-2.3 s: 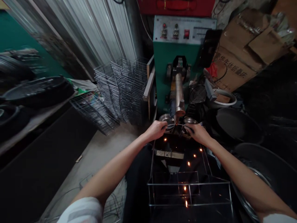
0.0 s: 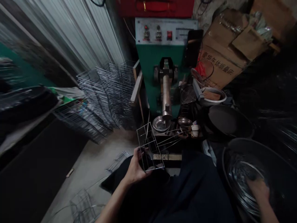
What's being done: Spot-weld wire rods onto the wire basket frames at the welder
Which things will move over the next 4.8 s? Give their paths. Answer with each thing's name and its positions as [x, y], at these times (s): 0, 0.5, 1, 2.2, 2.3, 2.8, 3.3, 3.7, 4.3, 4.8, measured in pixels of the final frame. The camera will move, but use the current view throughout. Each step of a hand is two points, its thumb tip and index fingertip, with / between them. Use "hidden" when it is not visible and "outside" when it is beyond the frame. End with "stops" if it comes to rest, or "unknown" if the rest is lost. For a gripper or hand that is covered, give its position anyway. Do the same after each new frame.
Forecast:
wire basket frame with curved loops: [155, 144] [153, 146] [150, 145] [146, 138] [146, 138] [148, 145] [133, 136] [141, 133] [137, 126] [130, 126]
left hand: [153, 167]/[144, 148] [150, 168]/[143, 149] [147, 166]/[141, 148] [143, 155]/[138, 141] [143, 156]/[138, 139] [145, 166]/[138, 146] [127, 169]/[120, 137] [134, 165]/[125, 131] [129, 151]/[118, 123] [124, 150]/[112, 124]
right hand: [245, 176]/[246, 179] [177, 137]/[173, 137] [173, 136]/[167, 134] [170, 126]/[169, 125] [185, 127]/[184, 125] [241, 178]/[242, 181] [228, 157]/[227, 156] [174, 144]/[167, 142] [173, 136]/[165, 134] [172, 135]/[164, 132]

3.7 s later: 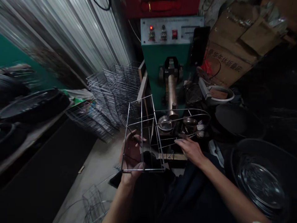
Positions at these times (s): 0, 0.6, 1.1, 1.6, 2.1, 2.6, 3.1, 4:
wire basket frame with curved loops: [148, 133] [145, 126] [138, 126] [140, 122] [143, 115] [141, 114] [94, 160] hidden
left hand: [144, 165]/[134, 131] [139, 151]/[127, 124] [134, 150]/[122, 125] [135, 144]/[126, 122] [136, 137]/[124, 116] [133, 134]/[126, 113] [81, 195]/[70, 160] [123, 172]/[120, 170]
right hand: [181, 144]/[174, 142] [179, 136]/[171, 134] [179, 135]/[170, 132] [182, 131]/[175, 130] [183, 129]/[175, 127] [183, 128]/[175, 126] [187, 158]/[182, 153] [144, 181]/[146, 179]

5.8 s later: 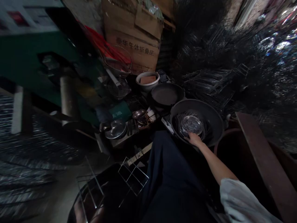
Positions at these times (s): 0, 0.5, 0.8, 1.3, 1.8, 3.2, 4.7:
rectangular wire basket frame: hidden hidden hidden [80, 175] [66, 178] [93, 147] [95, 143]
thin bent wire rod: hidden hidden [187, 125] [119, 121] [115, 141] [119, 129] [118, 125]
right hand: [186, 137]/[187, 134] [187, 135]/[187, 133] [189, 120]/[190, 120] [130, 116]/[141, 118] [122, 125]/[136, 125] [121, 119]/[131, 120] [119, 117]/[129, 116]

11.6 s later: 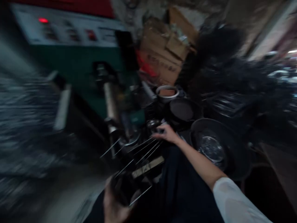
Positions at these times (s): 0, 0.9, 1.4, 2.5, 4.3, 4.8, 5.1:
rectangular wire basket frame: [128, 170] [125, 165] [126, 162] [129, 160] [151, 153] [129, 169] [127, 167]
thin bent wire rod: [145, 145] [142, 143] [142, 141] [141, 137] hidden [143, 146] [139, 146]
right hand: [151, 135]/[161, 136] [146, 133]/[156, 135] [146, 132]/[155, 132] [145, 129]/[155, 129] [167, 141]/[167, 140] [149, 138]/[157, 139] [146, 136]/[154, 137]

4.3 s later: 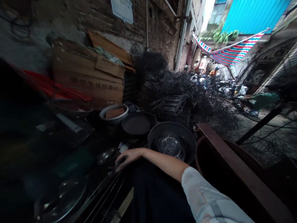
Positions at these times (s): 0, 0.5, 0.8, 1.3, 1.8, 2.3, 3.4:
rectangular wire basket frame: [95, 204] outside outside outside outside outside outside
thin bent wire rod: hidden [72, 208] [68, 210] [64, 204] [60, 203] [62, 199] [53, 210]
right hand: [117, 173]/[117, 171] [81, 188]/[99, 179] [75, 189]/[94, 180] [70, 187]/[94, 174] [66, 185]/[87, 176] [68, 183]/[87, 173] [56, 200]/[75, 190]

